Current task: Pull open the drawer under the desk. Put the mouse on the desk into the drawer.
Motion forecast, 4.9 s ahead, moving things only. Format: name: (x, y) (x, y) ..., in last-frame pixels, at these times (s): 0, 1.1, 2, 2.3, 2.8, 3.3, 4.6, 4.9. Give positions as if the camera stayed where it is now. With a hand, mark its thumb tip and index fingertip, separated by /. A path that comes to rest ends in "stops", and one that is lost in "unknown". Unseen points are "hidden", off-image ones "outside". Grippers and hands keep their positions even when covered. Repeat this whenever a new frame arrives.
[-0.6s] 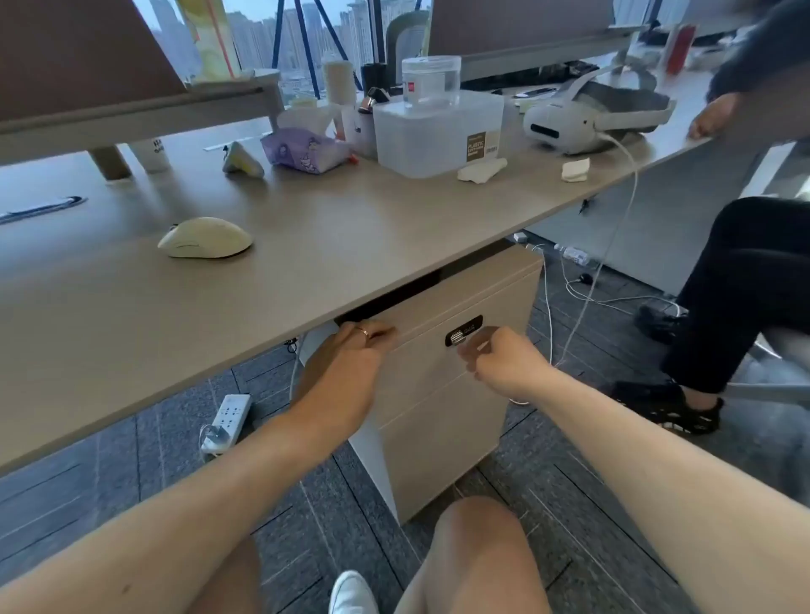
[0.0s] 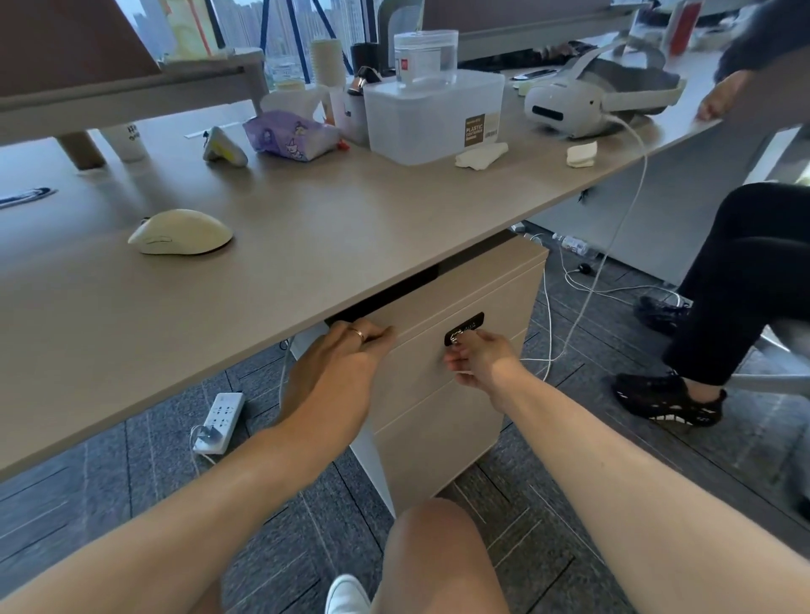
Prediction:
beige drawer with black lock: (458, 344) (561, 436) (588, 459) (578, 451) stops
cream computer mouse: (180, 233) (180, 233) (180, 233) (180, 233) (180, 233) (166, 232) (297, 247) (449, 259)
left hand: (344, 375)/(393, 326) (407, 375)/(392, 325) (436, 415)/(394, 331) (435, 410)/(406, 326) (129, 304)/(105, 236) (56, 328)/(64, 289) (147, 347)/(135, 287) (373, 417)/(377, 354)
right hand: (461, 336)/(454, 343) (579, 430)/(564, 449) (606, 461)/(595, 479) (604, 449)/(611, 454) (380, 315)/(410, 277) (137, 254)/(137, 202) (281, 273)/(247, 234) (436, 287)/(410, 233)

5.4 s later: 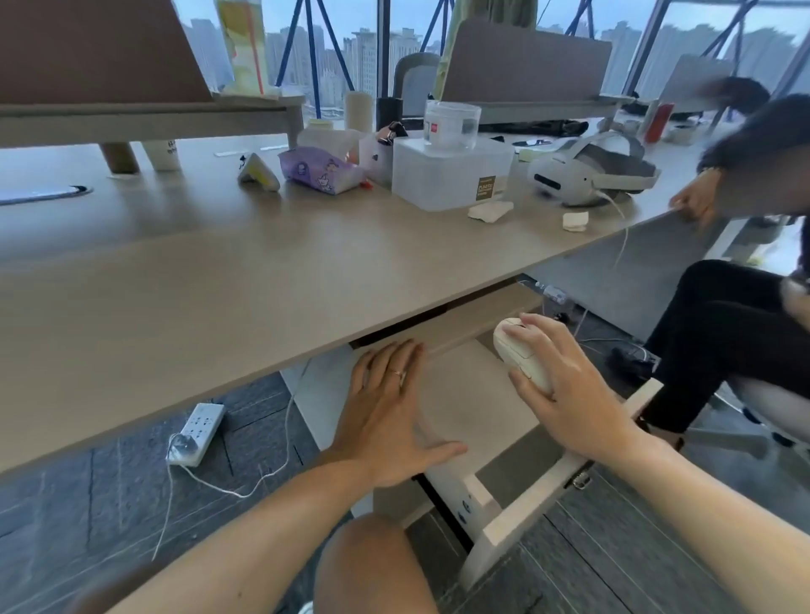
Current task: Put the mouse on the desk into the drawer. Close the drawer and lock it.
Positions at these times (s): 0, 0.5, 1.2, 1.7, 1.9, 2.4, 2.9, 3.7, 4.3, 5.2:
beige drawer with black lock: (567, 475) (567, 475) (567, 475) (567, 475) (567, 475) (567, 475) (560, 471) (496, 414) (456, 370) (456, 370)
cream computer mouse: (524, 354) (490, 384) (480, 399) (487, 400) (487, 396) (492, 397) (492, 397) (492, 397) hidden hidden
left hand: (469, 441)/(421, 341) (465, 442)/(419, 350) (464, 441)/(419, 349) (466, 441)/(419, 349) (465, 440)/(418, 350) (465, 440)/(419, 351) (466, 439)/(424, 345) (455, 423)/(426, 344) (385, 404)/(418, 356) (386, 390)/(418, 357)
right hand: (512, 373)/(508, 329) (482, 403)/(469, 376) (469, 416)/(460, 377) (493, 419)/(468, 376) (494, 413)/(468, 372) (514, 387)/(516, 348) (591, 414)/(621, 404) (513, 378)/(520, 379) (461, 348)/(473, 341) (460, 349)/(462, 340)

